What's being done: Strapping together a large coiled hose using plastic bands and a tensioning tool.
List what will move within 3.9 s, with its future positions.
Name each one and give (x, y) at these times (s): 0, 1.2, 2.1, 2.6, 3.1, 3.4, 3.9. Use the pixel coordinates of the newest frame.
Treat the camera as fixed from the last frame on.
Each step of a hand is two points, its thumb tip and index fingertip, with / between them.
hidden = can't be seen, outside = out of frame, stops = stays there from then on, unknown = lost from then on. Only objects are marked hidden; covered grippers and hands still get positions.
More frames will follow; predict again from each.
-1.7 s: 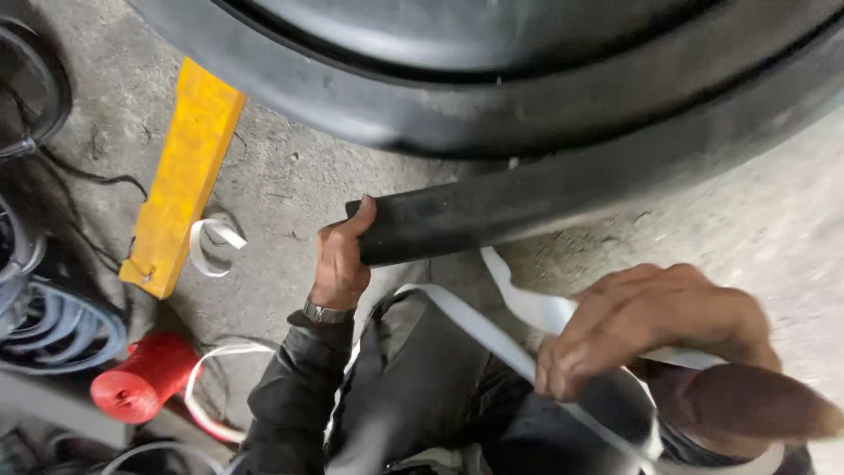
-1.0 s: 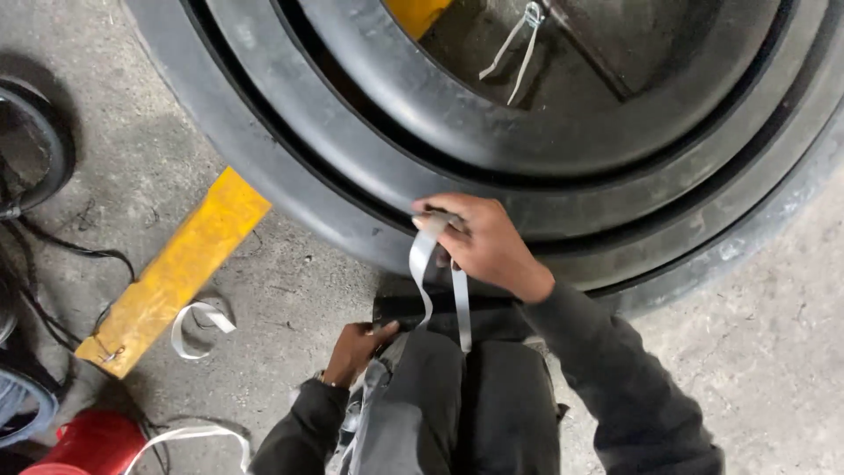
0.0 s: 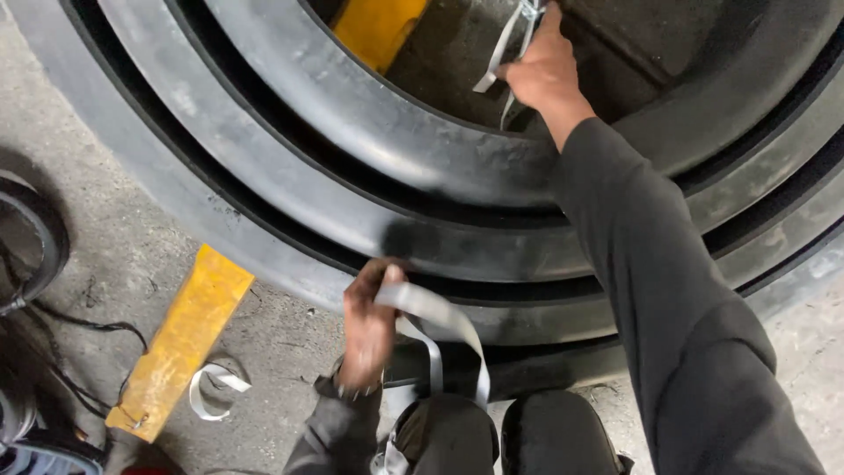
long white plastic strap: (435, 306) (493, 336) (500, 254) (506, 247) (503, 244) (506, 240) (510, 262)
metal wire buckle: (531, 9) (514, 198) (505, 197) (513, 196) (510, 197) (509, 198) hidden
left hand: (397, 273)/(404, 268) (473, 286)/(485, 265) (494, 194)/(495, 177) (510, 192)/(510, 176) (510, 184)/(507, 177) (514, 183)/(511, 178) (480, 201)/(478, 209)
right hand: (499, 61)/outside (498, 199)/(512, 181) (524, 202)/(517, 185) (526, 202)/(522, 184) (520, 200)/(518, 187) (518, 194)/(511, 181) (521, 344)/(523, 277)

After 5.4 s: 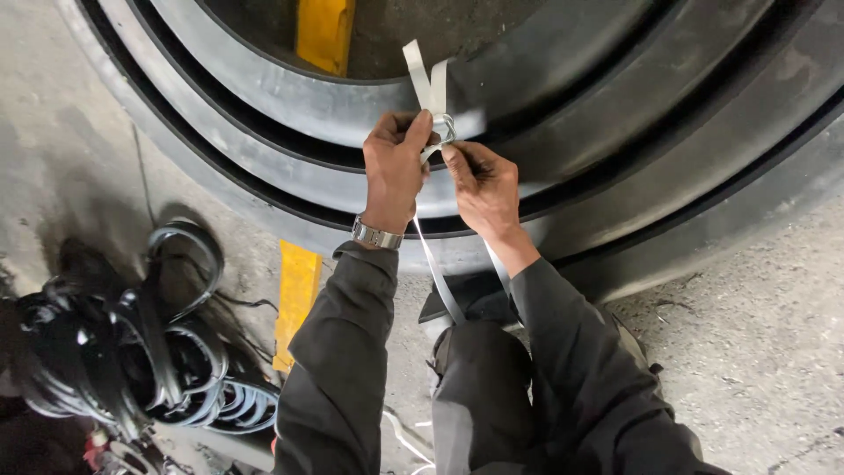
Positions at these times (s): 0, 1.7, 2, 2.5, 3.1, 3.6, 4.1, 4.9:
long white plastic strap: (429, 156) (452, 161) (447, 163) (425, 168) (434, 160) (445, 202) (451, 197) (441, 186)
metal wire buckle: (440, 131) (457, 137) stops
left hand: (425, 113)/(427, 124) (420, 164)/(435, 137) (436, 170)/(435, 145) (403, 168)/(391, 151) (415, 147)/(417, 120) (436, 184)/(430, 163) (451, 200)/(458, 185) (441, 171)/(431, 155)
right hand: (445, 150)/(445, 148) (465, 146)/(473, 158) (459, 147)/(468, 162) (448, 149)/(457, 161) (442, 148)/(445, 153) (449, 143)/(448, 153) (450, 139)/(451, 146) (457, 145)/(456, 151)

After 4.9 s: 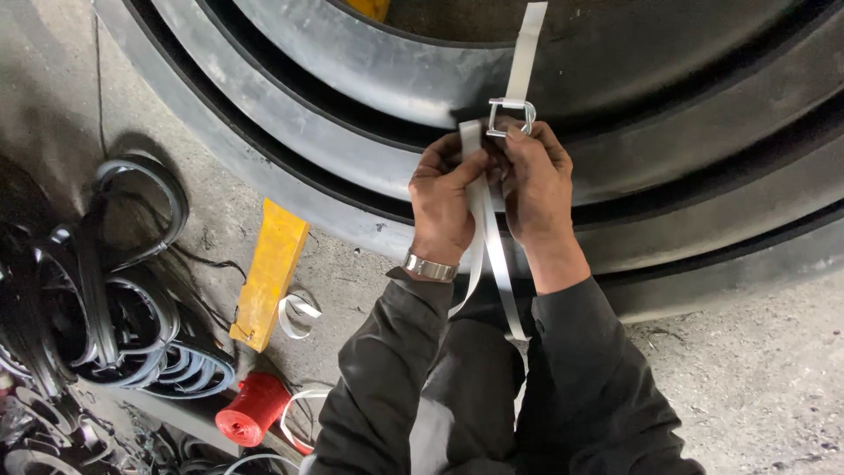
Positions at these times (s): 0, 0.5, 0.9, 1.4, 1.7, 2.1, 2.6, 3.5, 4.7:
long white plastic strap: (475, 172) (492, 188) (505, 186) (503, 178) (506, 177) (511, 182) (485, 174) (514, 179) (517, 194)
metal wire buckle: (510, 117) (515, 118) (523, 118) (511, 119) (512, 113) (527, 113) (506, 113) (533, 120) (551, 121)
left hand: (479, 156)/(469, 135) (501, 149)/(495, 125) (512, 151)/(505, 120) (500, 143)/(501, 120) (499, 148)/(488, 111) (514, 138)/(487, 123) (485, 123)/(472, 121) (498, 127)/(489, 120) (517, 165)/(497, 164)
right hand: (514, 131)/(509, 137) (527, 135)/(513, 149) (528, 135)/(516, 132) (525, 132)/(512, 127) (513, 139)/(511, 131) (512, 140)/(510, 132) (536, 132)/(534, 129) (530, 124)/(526, 120) (524, 129)/(524, 116)

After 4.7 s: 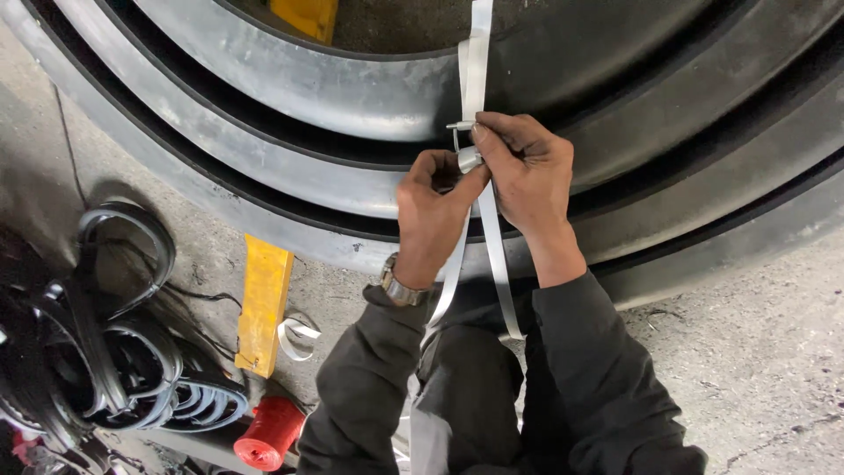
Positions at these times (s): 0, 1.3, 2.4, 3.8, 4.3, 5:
long white plastic strap: (481, 198) (482, 198) (487, 223) outside outside outside
metal wire buckle: (467, 142) (473, 143) (479, 149) (485, 132) stops
left hand: (478, 168)/(458, 169) (481, 183)/(457, 179) (489, 271)/(487, 268) outside outside outside
right hand: (477, 132)/(476, 119) (482, 132)/(485, 124) (484, 134)/(486, 131) (455, 447)/(458, 444) outside outside

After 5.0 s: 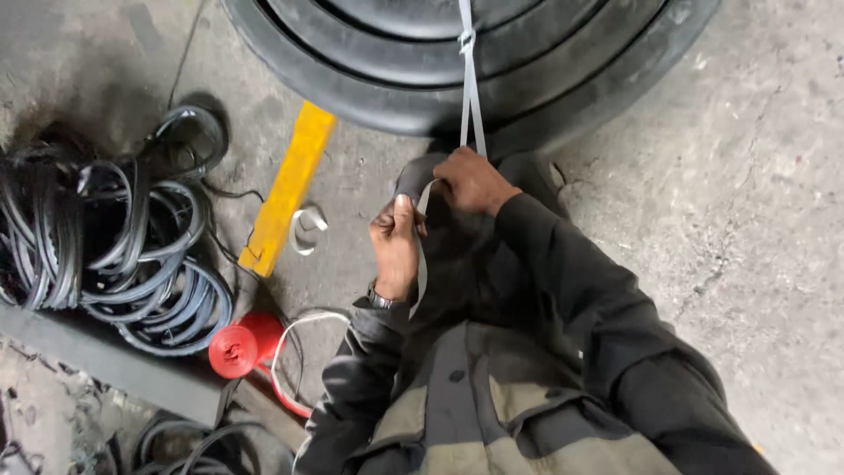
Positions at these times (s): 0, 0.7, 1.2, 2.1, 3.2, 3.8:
long white plastic strap: (467, 139) (456, 162) (459, 150) (483, 98) (488, 88) (499, 73)
metal wire buckle: (467, 41) (467, 41) (467, 41) (472, 55) (467, 58) (474, 37)
left hand: (402, 198)/(418, 224) (402, 222)/(412, 239) (420, 121)/(417, 120) (482, 58)/(457, 43) (478, 62)/(462, 53) outside
right hand: (437, 194)/(444, 187) (443, 203)/(449, 200) (445, 220)/(451, 219) (458, 195)/(446, 184) (475, 84)/(473, 68) outside

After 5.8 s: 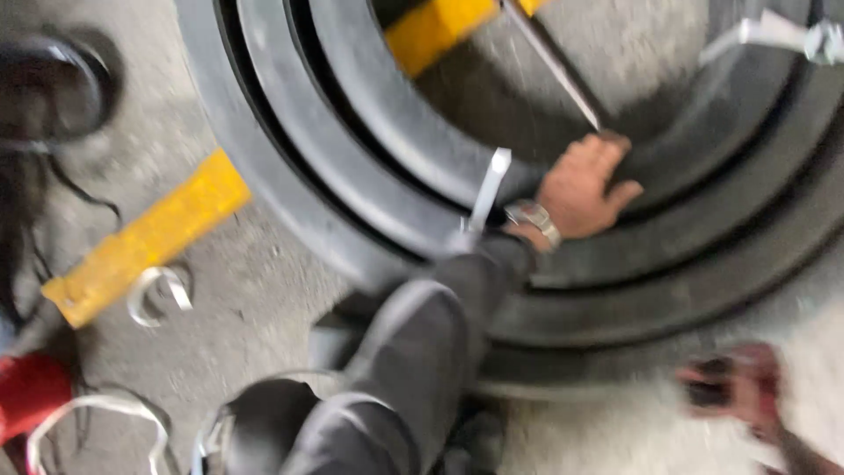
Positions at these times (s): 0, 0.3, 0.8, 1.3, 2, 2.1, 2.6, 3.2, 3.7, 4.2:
long white plastic strap: (485, 198) (433, 280) (434, 280) (425, 276) (432, 280) (433, 282) (432, 281) (439, 268) (433, 271) (422, 277)
red strap tensioning tool: hidden (531, 380) (509, 376) (497, 369) (432, 359) (425, 360) (416, 362) (404, 378) (412, 370) (415, 364)
left hand: (635, 186)/(621, 139) (423, 295)/(431, 271) (426, 339)/(403, 303) (403, 326)/(405, 313) (391, 322)/(410, 319) (390, 322)/(408, 320) (392, 326)/(407, 315) (398, 316)/(407, 308) (397, 320)/(406, 314) (392, 320)/(400, 305)

